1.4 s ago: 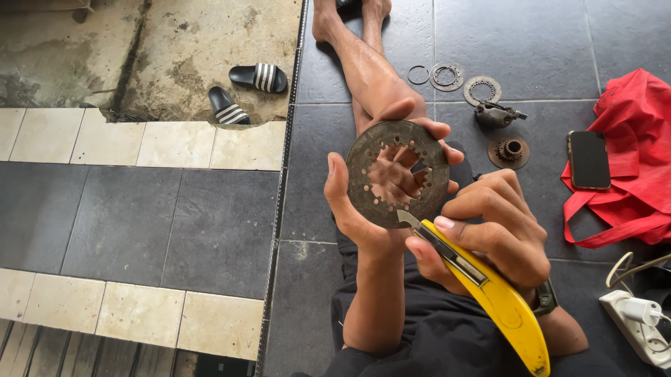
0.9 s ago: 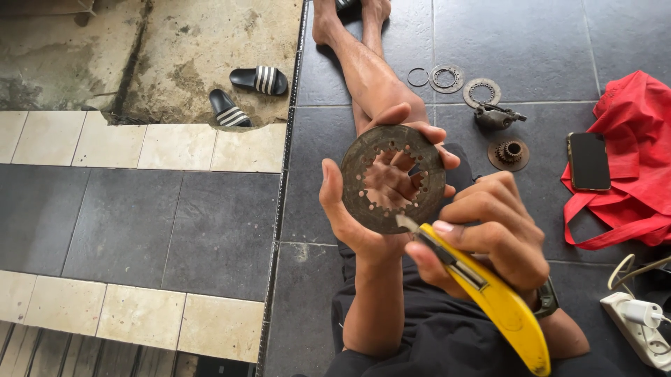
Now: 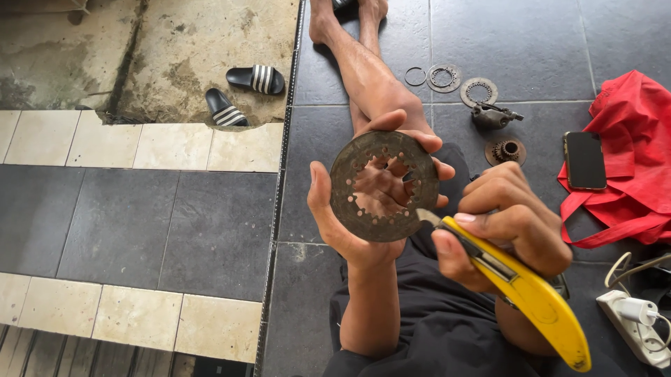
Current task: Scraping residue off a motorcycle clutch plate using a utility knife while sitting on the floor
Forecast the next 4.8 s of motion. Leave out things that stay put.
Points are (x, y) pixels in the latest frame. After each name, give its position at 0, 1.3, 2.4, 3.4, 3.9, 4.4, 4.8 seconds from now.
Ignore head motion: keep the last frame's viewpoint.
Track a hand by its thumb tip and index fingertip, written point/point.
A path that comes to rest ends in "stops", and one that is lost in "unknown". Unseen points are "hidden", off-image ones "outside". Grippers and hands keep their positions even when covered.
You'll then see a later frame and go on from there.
large dark metal clutch plate: (384, 185) (390, 186) (388, 184) (395, 189) (395, 192) (396, 187) (399, 188)
yellow utility knife: (518, 285) (527, 288) (509, 295) (521, 296) (527, 295) (527, 290) (528, 289)
left hand: (312, 168)/(394, 112) (323, 163)/(406, 115) (319, 170)/(396, 113) (326, 169)/(408, 120) (331, 169)/(411, 121) (333, 164)/(415, 120) (336, 163)/(420, 121)
right hand: (439, 231)/(472, 231) (445, 230)/(482, 230) (431, 234)/(468, 239) (446, 231)/(481, 237) (451, 229)/(486, 236) (445, 231)/(482, 234) (444, 235)/(479, 234)

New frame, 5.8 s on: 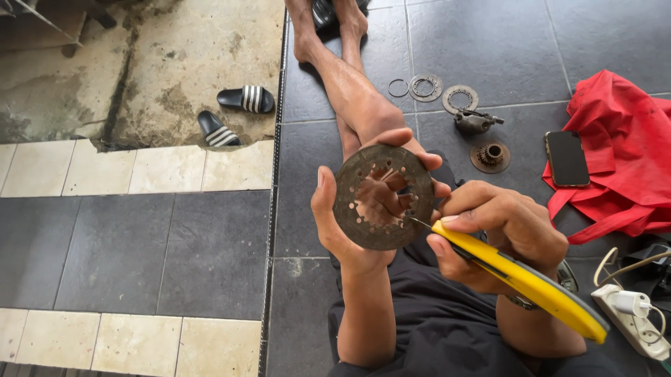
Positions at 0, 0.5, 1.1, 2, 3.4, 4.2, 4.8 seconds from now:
large dark metal clutch plate: (384, 197) (380, 196) (408, 188) (397, 188) (410, 159) (463, 155) (462, 169)
yellow utility knife: (519, 274) (518, 269) (561, 250) (542, 252) (558, 192) (569, 182) (633, 191)
left hand: (320, 173)/(400, 129) (317, 180)/(376, 115) (343, 171)/(413, 123) (342, 185)/(396, 127) (331, 156)/(383, 93) (484, 161)/(463, 102) (398, 145)/(466, 105)
right hand: (434, 239)/(455, 224) (439, 229)/(466, 214) (470, 229)/(490, 204) (461, 226)/(480, 202) (499, 169)/(517, 149) (533, 169)/(550, 152) (545, 158)/(557, 144)

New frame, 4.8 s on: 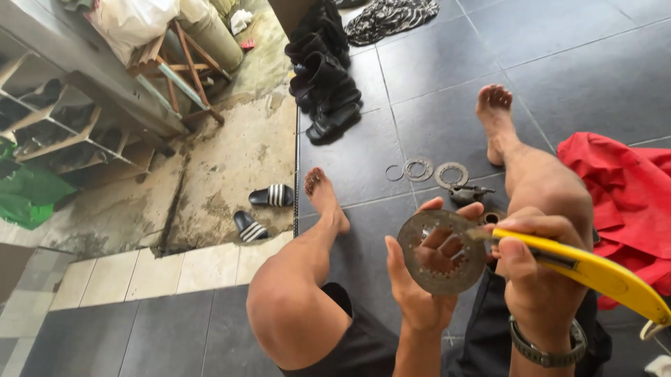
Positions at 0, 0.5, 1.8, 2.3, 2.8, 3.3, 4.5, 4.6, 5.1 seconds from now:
large dark metal clutch plate: (441, 251) (427, 247) (396, 250) (400, 253) (405, 256) (409, 256) (406, 254) (408, 254) (411, 252)
yellow utility knife: (587, 267) (591, 292) (509, 329) (506, 338) (518, 347) (516, 349) (530, 347) stops
left hand: (382, 235)/(436, 196) (373, 243)/(421, 189) (343, 258)/(368, 191) (348, 252)/(373, 192) (350, 256)/(385, 193) (352, 258)/(397, 194) (353, 259)/(401, 196) stops
right hand: (507, 240)/(514, 227) (509, 256)/(527, 241) (447, 303)/(465, 281) (438, 305)/(449, 288) (445, 308)/(455, 294) (443, 310)/(453, 296) (457, 313)/(470, 299) stops

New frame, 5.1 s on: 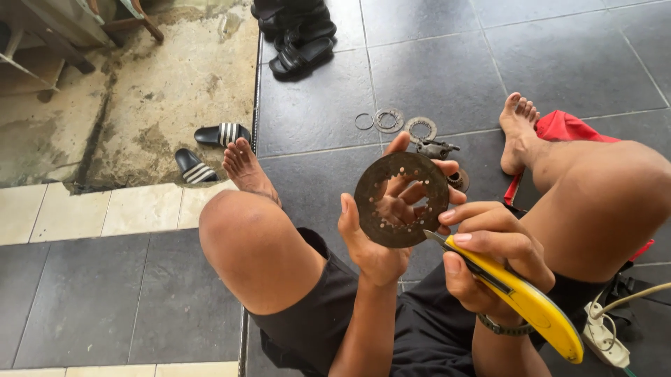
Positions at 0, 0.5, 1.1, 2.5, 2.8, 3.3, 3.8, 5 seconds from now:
large dark metal clutch plate: (402, 199) (399, 199) (399, 200) (399, 207) (403, 209) (404, 212) (417, 207) (404, 214)
yellow utility knife: (518, 290) (519, 287) (505, 291) (507, 294) (510, 297) (510, 298) (542, 297) (522, 298)
left hand: (343, 198)/(400, 138) (337, 193)/(399, 140) (338, 194)/(401, 145) (342, 197)/(414, 155) (345, 195)/(420, 156) (343, 198)/(419, 159) (362, 195)/(424, 145) (346, 197)/(419, 157)
right hand: (447, 256)/(465, 245) (453, 248)/(473, 235) (435, 257)/(453, 243) (441, 256)/(461, 246) (441, 261)/(459, 247) (440, 266)/(456, 249) (473, 253)/(493, 239) (452, 260)/(474, 249)

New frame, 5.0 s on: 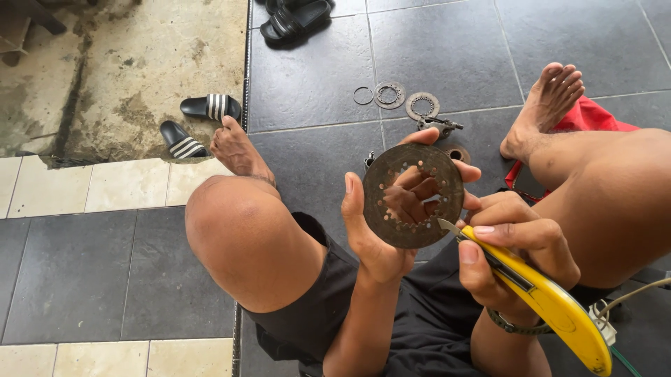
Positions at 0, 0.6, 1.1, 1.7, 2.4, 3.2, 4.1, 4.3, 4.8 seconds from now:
left hand: (347, 176)/(431, 131) (346, 173)/(433, 130) (347, 181)/(421, 125) (351, 178)/(425, 124) (353, 172)/(426, 122) (339, 182)/(413, 130) (341, 177)/(421, 132) stops
right hand: (464, 248)/(491, 238) (461, 247)/(488, 236) (459, 251)/(484, 238) (461, 245)/(486, 233) (466, 247)/(489, 234) (455, 245)/(480, 233) (455, 250)/(479, 240) (454, 255)/(477, 244) (458, 251)/(477, 239)

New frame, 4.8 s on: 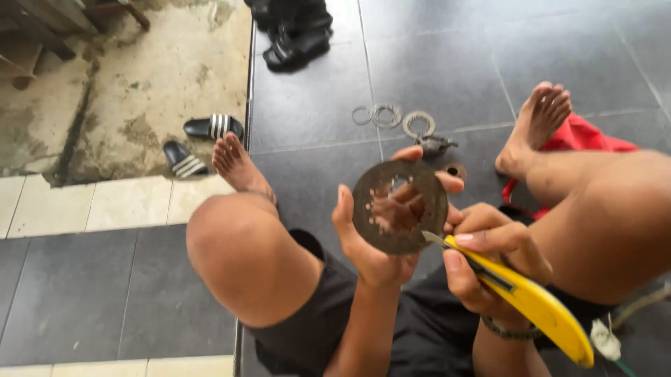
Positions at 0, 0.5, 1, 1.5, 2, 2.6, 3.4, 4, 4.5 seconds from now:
large dark metal clutch plate: (399, 206) (402, 199) (398, 186) (400, 189) (397, 189) (394, 190) (392, 190) (396, 190) (399, 188)
yellow utility knife: (523, 293) (529, 288) (518, 273) (519, 282) (511, 280) (512, 284) (514, 280) (509, 286) (515, 282)
left hand: (338, 178)/(414, 136) (338, 178)/(414, 136) (338, 175)/(413, 131) (339, 176)/(414, 131) (337, 178)/(405, 132) (334, 184)/(398, 129) (331, 188)/(389, 128) (336, 183)/(390, 127) (336, 186)/(397, 127)

